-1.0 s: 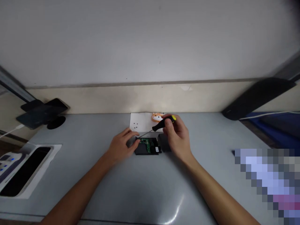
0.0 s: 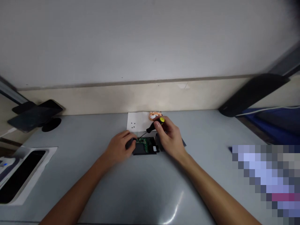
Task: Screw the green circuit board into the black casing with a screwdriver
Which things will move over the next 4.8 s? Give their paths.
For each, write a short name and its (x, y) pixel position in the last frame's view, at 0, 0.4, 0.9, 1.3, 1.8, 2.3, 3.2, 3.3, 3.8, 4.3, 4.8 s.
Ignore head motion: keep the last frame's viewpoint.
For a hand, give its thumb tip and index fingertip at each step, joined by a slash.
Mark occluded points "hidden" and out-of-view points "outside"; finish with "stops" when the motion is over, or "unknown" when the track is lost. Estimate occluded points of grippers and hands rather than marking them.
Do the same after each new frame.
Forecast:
black and yellow screwdriver: (151, 128) (150, 128) (144, 126) (143, 126) (145, 126) (144, 127) (144, 126) (143, 128) (145, 125) (143, 128) (146, 128)
right hand: (155, 122)/(152, 121) (153, 122)/(151, 122) (138, 121)/(144, 122) (134, 120)/(139, 122) (152, 111)/(146, 119) (150, 114)/(143, 121) (150, 112)/(142, 119) (146, 115)/(142, 120) (152, 111)/(140, 117) (147, 115)/(145, 123) (153, 113)/(149, 119)

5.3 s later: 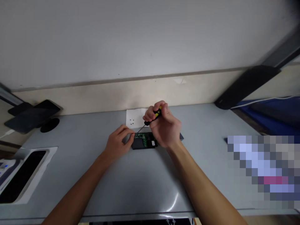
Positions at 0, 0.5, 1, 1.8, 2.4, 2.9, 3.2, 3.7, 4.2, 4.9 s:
black and yellow screwdriver: (150, 121) (150, 121) (151, 121) (150, 121) (145, 123) (142, 124) (141, 125) (142, 124) (143, 124) (140, 125)
right hand: (165, 103)/(159, 111) (166, 102)/(161, 110) (167, 101)/(162, 110) (167, 102)/(160, 111) (153, 108)/(148, 117) (150, 109)/(146, 118) (145, 112)/(142, 119) (141, 116)/(142, 120) (146, 113)/(146, 120) (133, 119)/(140, 122)

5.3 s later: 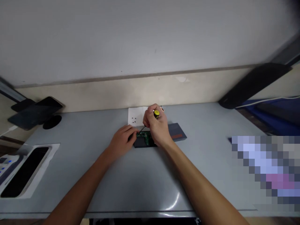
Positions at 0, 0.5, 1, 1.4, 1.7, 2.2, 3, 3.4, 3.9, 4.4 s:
right hand: (149, 107)/(150, 115) (153, 104)/(145, 111) (149, 106)/(144, 114) (155, 103)/(147, 110) (151, 105)/(150, 114) (150, 109)/(151, 113) (155, 103)/(142, 106) (154, 104)/(145, 110) (146, 109)/(145, 112) (155, 105)/(147, 110)

